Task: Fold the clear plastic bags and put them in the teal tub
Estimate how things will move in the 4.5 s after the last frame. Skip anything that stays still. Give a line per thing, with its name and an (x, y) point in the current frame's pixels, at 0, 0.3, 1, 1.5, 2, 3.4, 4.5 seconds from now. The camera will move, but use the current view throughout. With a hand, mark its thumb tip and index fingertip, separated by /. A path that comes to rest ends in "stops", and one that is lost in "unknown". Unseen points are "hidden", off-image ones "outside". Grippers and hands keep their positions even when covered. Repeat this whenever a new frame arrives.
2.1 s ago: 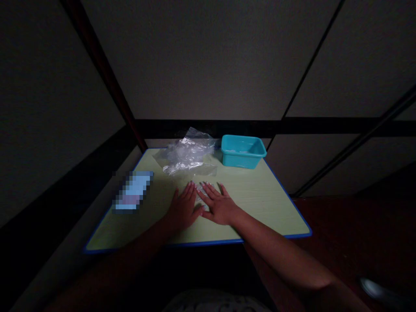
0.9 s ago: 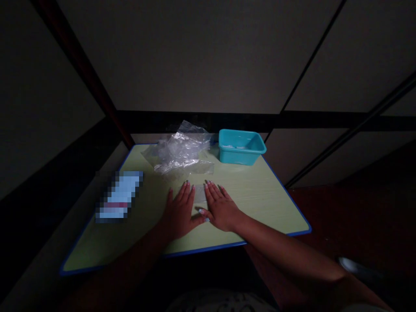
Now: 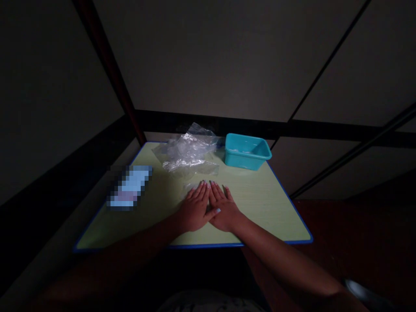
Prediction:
folded clear plastic bag: (198, 191) (201, 194) (205, 197) (206, 191) (212, 193) (210, 183) (213, 190)
left hand: (216, 209)/(210, 187) (196, 203)/(193, 185) (205, 205)/(207, 186) (205, 203)/(210, 188) (202, 204)/(210, 197) (199, 180)/(197, 179) (201, 193)/(200, 197)
right hand: (205, 211)/(207, 188) (199, 212)/(208, 186) (200, 213)/(208, 187) (223, 192)/(216, 186) (224, 206)/(218, 203) (229, 177)/(224, 184) (223, 184)/(223, 182)

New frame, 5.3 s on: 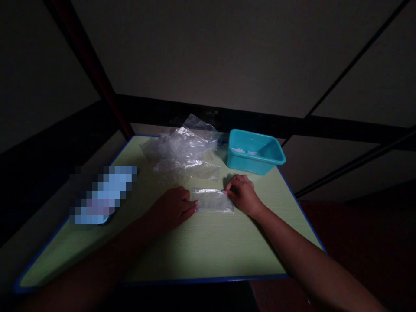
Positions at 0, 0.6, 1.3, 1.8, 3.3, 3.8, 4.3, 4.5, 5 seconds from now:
left hand: (198, 205)/(192, 211) (209, 232)/(215, 201) (209, 224)/(214, 198) (237, 219)/(230, 190) (213, 207)/(210, 186) (211, 212)/(211, 189) (195, 179)/(204, 164) (190, 178)/(198, 177) (213, 223)/(216, 194)
right hand: (227, 191)/(226, 191) (227, 191)/(226, 190) (213, 221)/(214, 192) (216, 225)/(212, 194) (208, 231)/(214, 189) (209, 233)/(214, 189) (219, 216)/(219, 183) (235, 187)/(231, 176) (226, 197)/(230, 193)

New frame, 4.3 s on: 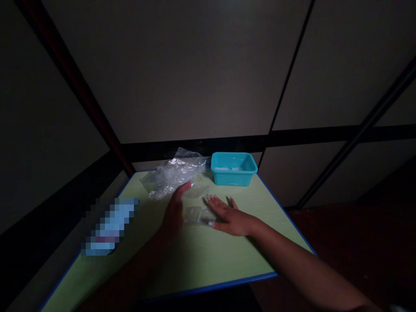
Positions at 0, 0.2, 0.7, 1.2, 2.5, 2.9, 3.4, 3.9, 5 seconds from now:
folded clear plastic bag: (200, 214) (202, 215) (210, 215) (209, 214) (213, 224) (212, 225) (210, 223) (211, 227) (211, 219)
left hand: (182, 197)/(190, 185) (179, 198)/(187, 197) (207, 238)/(207, 210) (213, 231)/(207, 208) (205, 227)/(216, 212) (204, 228)/(208, 205) (202, 231)/(206, 211) (207, 238)/(203, 210) (200, 228)/(209, 214)
right hand: (208, 228)/(207, 200) (220, 200)/(217, 192) (218, 213)/(221, 207) (217, 213)/(213, 203) (220, 218)/(213, 215) (218, 219)/(216, 221) (220, 224)/(207, 215) (224, 237)/(206, 220) (215, 225)/(209, 221)

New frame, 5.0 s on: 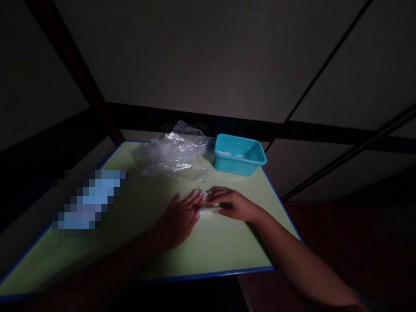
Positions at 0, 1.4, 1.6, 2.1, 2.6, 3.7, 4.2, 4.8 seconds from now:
folded clear plastic bag: (208, 206) (198, 198) (197, 197) (197, 198) (194, 198) (198, 202) (198, 202) (204, 196)
left hand: (194, 213)/(205, 199) (190, 195)/(188, 181) (188, 197)/(189, 183) (187, 197)/(191, 186) (189, 196)/(192, 187) (207, 220)/(198, 193) (208, 222)/(198, 195) (212, 216)/(207, 187)
right hand: (213, 213)/(206, 209) (208, 202)/(205, 184) (206, 202)/(205, 184) (207, 200)/(205, 183) (193, 229)/(192, 198) (202, 227)/(196, 193) (200, 229)/(195, 194) (213, 191)/(211, 171)

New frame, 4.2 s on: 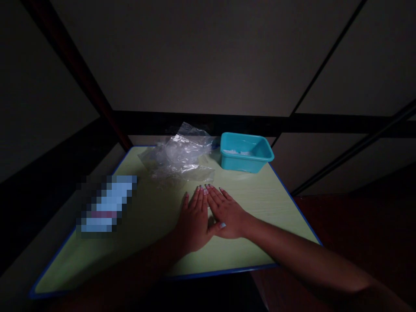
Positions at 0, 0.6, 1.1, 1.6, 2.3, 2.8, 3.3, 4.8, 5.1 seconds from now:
left hand: (218, 220)/(207, 194) (222, 215)/(215, 186) (225, 219)/(231, 193) (226, 219)/(229, 189) (213, 225)/(207, 192) (208, 215)/(203, 183) (202, 211)/(205, 195) (201, 213)/(204, 198) (207, 234)/(210, 194)
right hand: (211, 228)/(204, 194) (221, 190)/(218, 170) (208, 210)/(200, 188) (208, 210)/(202, 186) (207, 220)/(204, 192) (210, 228)/(200, 202) (215, 225)/(207, 194) (215, 227)/(208, 195) (213, 230)/(209, 196)

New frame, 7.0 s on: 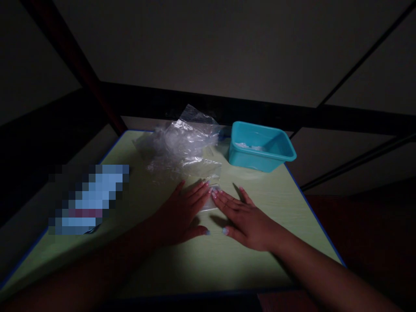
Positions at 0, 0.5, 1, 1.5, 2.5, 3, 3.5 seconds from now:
folded clear plastic bag: (210, 200) (210, 196) (208, 200) (212, 198) (212, 193) (213, 192) (213, 189)
left hand: (210, 232)/(213, 193) (206, 224)/(208, 208) (207, 224)/(202, 214) (203, 221)/(212, 196) (205, 198)/(208, 189) (209, 195)/(209, 200) (206, 196)/(206, 193)
right hand: (219, 231)/(211, 197) (215, 210)/(208, 187) (211, 214)/(202, 190) (231, 219)/(222, 212) (228, 209)/(214, 200) (226, 198)/(225, 177) (220, 196)/(230, 198)

